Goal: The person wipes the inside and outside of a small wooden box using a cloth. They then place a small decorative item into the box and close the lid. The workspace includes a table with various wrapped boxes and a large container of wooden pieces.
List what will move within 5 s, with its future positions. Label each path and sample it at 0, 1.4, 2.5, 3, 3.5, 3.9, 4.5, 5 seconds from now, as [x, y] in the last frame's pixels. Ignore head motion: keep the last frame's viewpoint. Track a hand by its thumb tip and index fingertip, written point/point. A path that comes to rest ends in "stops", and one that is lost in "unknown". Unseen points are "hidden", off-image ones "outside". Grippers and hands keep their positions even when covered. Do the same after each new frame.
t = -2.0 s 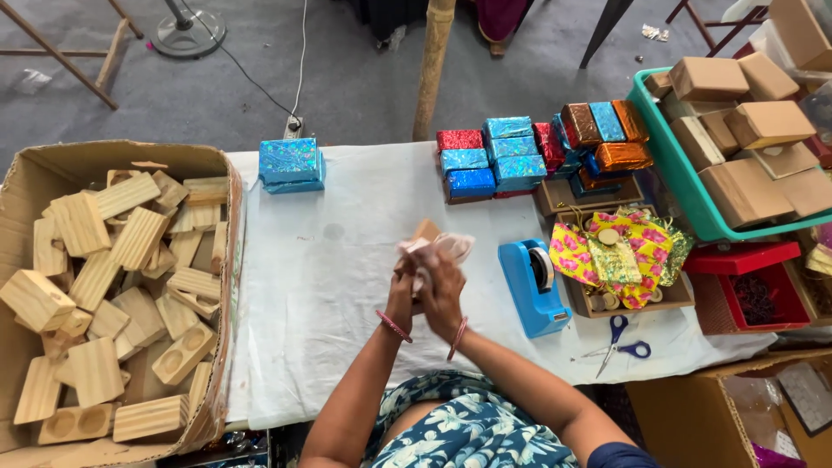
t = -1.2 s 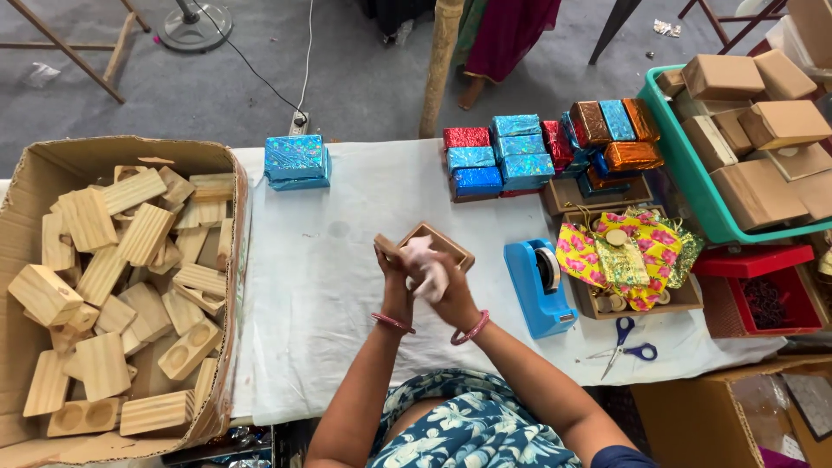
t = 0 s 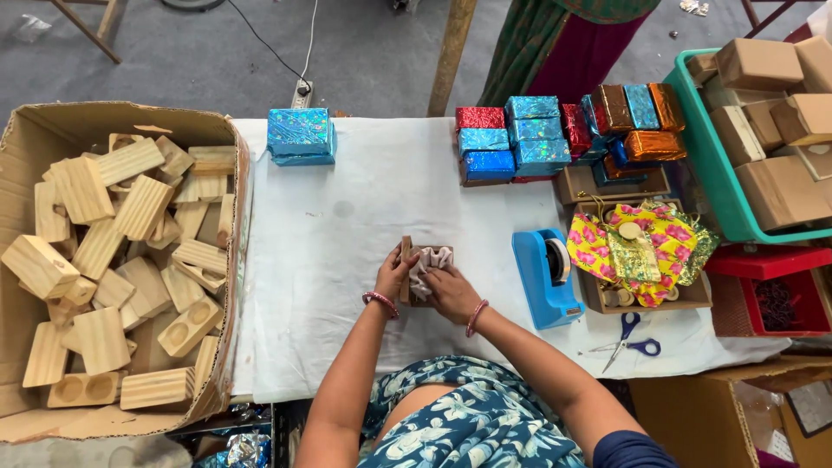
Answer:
pale pink wiping cloth: [429, 265] [427, 253] [451, 269] [444, 274] [481, 240] stops
left hand: [415, 256]/[404, 240] [410, 251]/[409, 241] [408, 250]/[412, 244] [409, 253]/[408, 242] [411, 251]/[413, 232] [375, 264]/[353, 234] [364, 264]/[340, 245] [366, 262]/[344, 242]
right hand: [425, 295]/[419, 271] [417, 273]/[412, 266] [441, 283]/[432, 275] [467, 274]/[457, 265] [601, 240]/[606, 231] [761, 273]/[752, 281] [756, 236]/[743, 238] [827, 271]/[830, 272]

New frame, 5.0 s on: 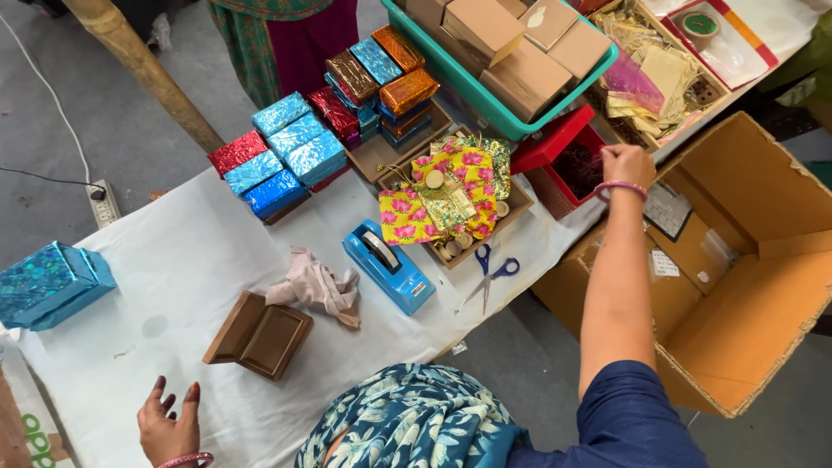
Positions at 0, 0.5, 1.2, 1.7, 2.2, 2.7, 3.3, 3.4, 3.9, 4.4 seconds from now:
shiny gold pouch: [447, 204] [447, 204] [434, 211] [431, 181] [332, 320] [286, 362] [302, 385] [308, 391] [294, 389] [290, 390]
thin dark sticks: [598, 155] [615, 105] hidden hidden [354, 333] [321, 370] hidden hidden hidden hidden
left hand: [198, 386]/[161, 379] [191, 388]/[155, 384] [186, 401]/[156, 390] [225, 387]/[196, 366] [334, 356]/[306, 317] [247, 346]/[255, 343] [282, 359]/[264, 345] [274, 353]/[261, 347] [305, 369]/[293, 339] [292, 360]/[275, 336]
right hand: [605, 149]/[608, 148] [633, 88]/[634, 85] [425, 240]/[430, 204] [448, 184]/[455, 180] [328, 292]/[332, 295] [290, 348]/[287, 344] [283, 369]/[280, 352] [276, 388]/[274, 367] [225, 365]/[224, 384] [223, 391]/[234, 368]

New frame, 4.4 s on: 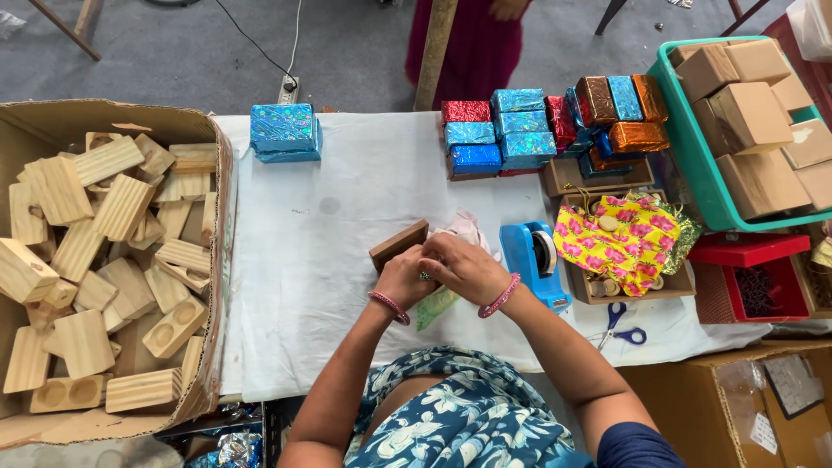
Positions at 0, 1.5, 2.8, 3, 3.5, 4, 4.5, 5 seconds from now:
small hinged wooden box: [399, 251] [408, 255] [411, 255] [413, 259] [409, 254] [407, 259] [415, 258] [417, 258]
pale pink wiping cloth: [464, 230] [464, 230] [464, 230] [474, 242] [484, 240] stops
shiny gold pouch: [434, 300] [415, 265] [412, 265] [418, 265] [412, 266] [414, 270] [409, 273] [421, 271]
left hand: [440, 280]/[436, 254] [413, 294]/[397, 268] [401, 281]/[397, 281] [399, 281]/[400, 278] [409, 280]/[405, 271] [407, 283]/[400, 277] [397, 281]/[379, 269] [407, 290]/[404, 283]
right hand: [423, 263]/[426, 254] [419, 283]/[431, 269] [423, 264]/[429, 254] [448, 250]/[457, 244] [424, 276]/[417, 266] [426, 253]/[418, 229] [428, 289]/[428, 280] [439, 277]/[441, 265]

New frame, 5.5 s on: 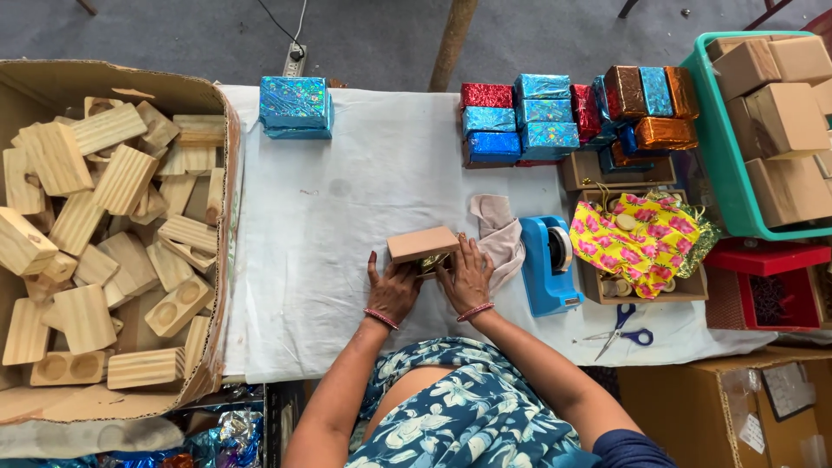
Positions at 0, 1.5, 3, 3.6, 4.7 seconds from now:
pale pink wiping cloth: [498, 235] [498, 235] [478, 266] [471, 249] [489, 237]
left hand: [418, 280]/[417, 269] [397, 294]/[383, 278] [414, 289]/[381, 229] [420, 285]/[389, 242] [419, 257]/[420, 245]
right hand: [439, 268]/[457, 241] [442, 290]/[440, 270] [455, 258]/[439, 235] [465, 234]/[473, 227] [471, 255]/[480, 240]

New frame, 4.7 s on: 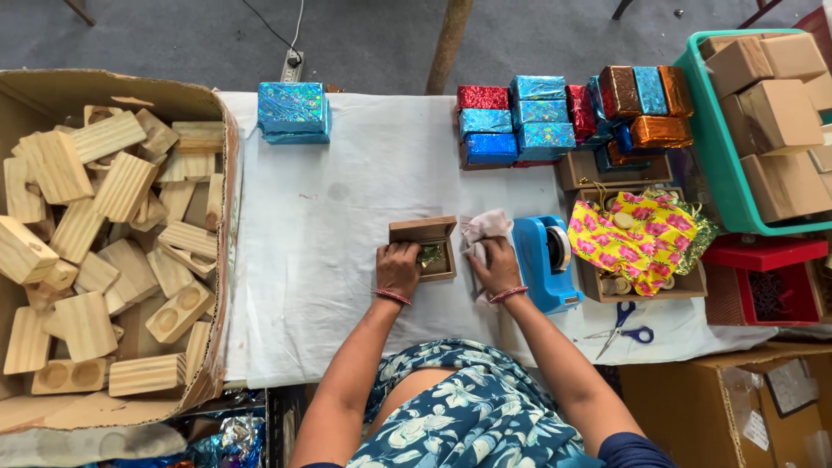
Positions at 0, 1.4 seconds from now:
left hand: [418, 261]/[418, 248] [431, 284]/[425, 273]
right hand: [469, 257]/[478, 242] [442, 232]/[448, 205]

